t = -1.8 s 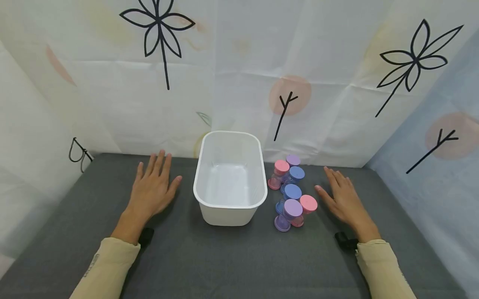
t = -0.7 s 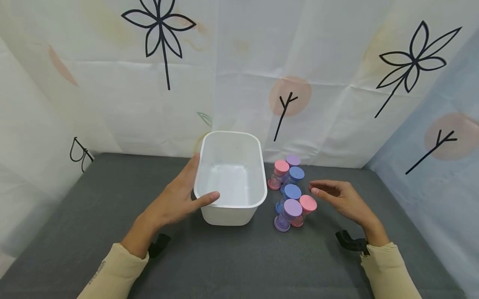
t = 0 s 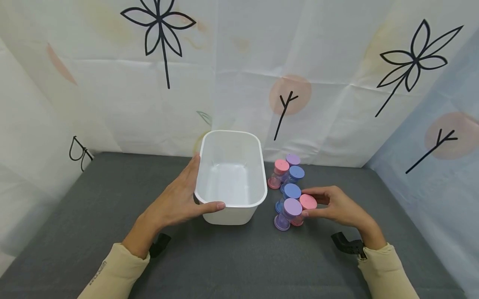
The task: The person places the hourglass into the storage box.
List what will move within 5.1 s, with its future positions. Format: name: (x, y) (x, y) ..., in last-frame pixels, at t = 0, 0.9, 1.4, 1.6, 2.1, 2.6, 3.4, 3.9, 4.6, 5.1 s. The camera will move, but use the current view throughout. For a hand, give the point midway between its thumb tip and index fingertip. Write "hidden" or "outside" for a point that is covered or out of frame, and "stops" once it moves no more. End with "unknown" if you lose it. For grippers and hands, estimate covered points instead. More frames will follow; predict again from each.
pink hourglass: (304, 209) (315, 203) (326, 186) (330, 185) (322, 185) (280, 151) (221, 144) (220, 153) (216, 160) (216, 160)
right hand: (301, 205) (316, 199) (335, 182) (337, 177) (325, 174) (277, 137) (210, 130) (210, 142) (208, 153) (210, 151)

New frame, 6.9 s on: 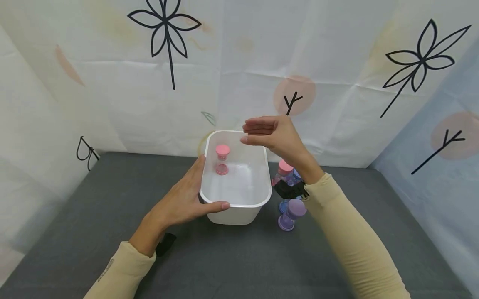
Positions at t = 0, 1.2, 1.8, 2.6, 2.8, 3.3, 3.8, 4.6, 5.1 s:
purple hourglass: (291, 216) (291, 216) (291, 216) (296, 215) (295, 213) (293, 216) (292, 222) (313, 203) (313, 170)
right hand: (243, 131) (318, 199) (310, 214) (297, 211) (294, 210) (288, 214) (286, 218) (309, 203) (306, 162)

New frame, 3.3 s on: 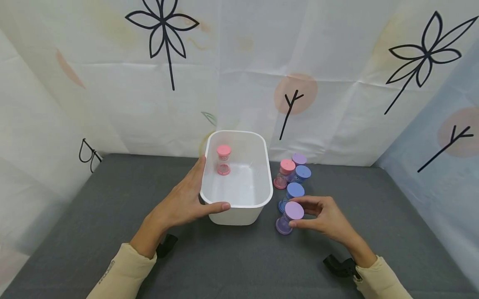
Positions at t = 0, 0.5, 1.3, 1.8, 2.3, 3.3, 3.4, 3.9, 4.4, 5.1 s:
purple hourglass: (289, 218) (287, 223) (303, 209) (302, 173) (254, 145) (220, 154) (221, 156) (224, 165) (226, 171) (221, 170)
right hand: (290, 214) (288, 219) (311, 203) (307, 162) (255, 129) (209, 142) (210, 144) (212, 156) (214, 163) (214, 163)

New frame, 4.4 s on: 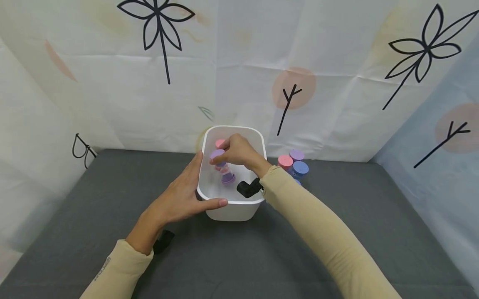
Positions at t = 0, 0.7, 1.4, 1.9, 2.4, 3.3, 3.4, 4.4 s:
right hand: (211, 159) (211, 160) (210, 157) (211, 146) (215, 139) (273, 163) (282, 170) (288, 184)

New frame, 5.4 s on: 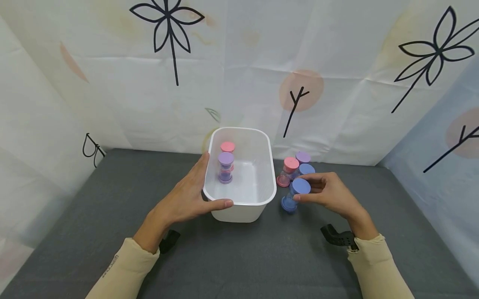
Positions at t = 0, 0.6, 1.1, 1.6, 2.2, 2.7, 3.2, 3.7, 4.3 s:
blue hourglass: (295, 195) (307, 176) (308, 172) (269, 163) (235, 166) (229, 171) (231, 177) (230, 177) (226, 180)
right hand: (295, 191) (312, 172) (314, 165) (273, 155) (228, 158) (219, 164) (220, 172) (219, 172) (217, 175)

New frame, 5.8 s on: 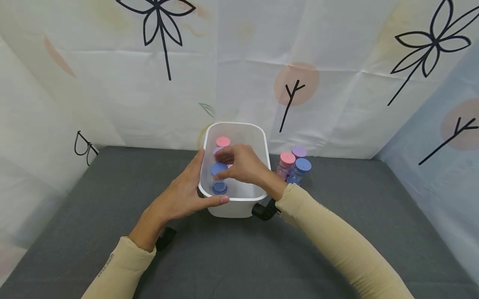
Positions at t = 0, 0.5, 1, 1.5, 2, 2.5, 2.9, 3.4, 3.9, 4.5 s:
blue hourglass: (299, 173) (299, 173) (299, 173) (299, 173) (299, 173) (299, 173) (297, 172) (299, 173) (306, 155) hidden
right hand: (213, 168) (216, 159) (256, 151) (296, 148) (312, 152) (302, 161) (297, 167) (298, 166) (311, 150) (314, 137)

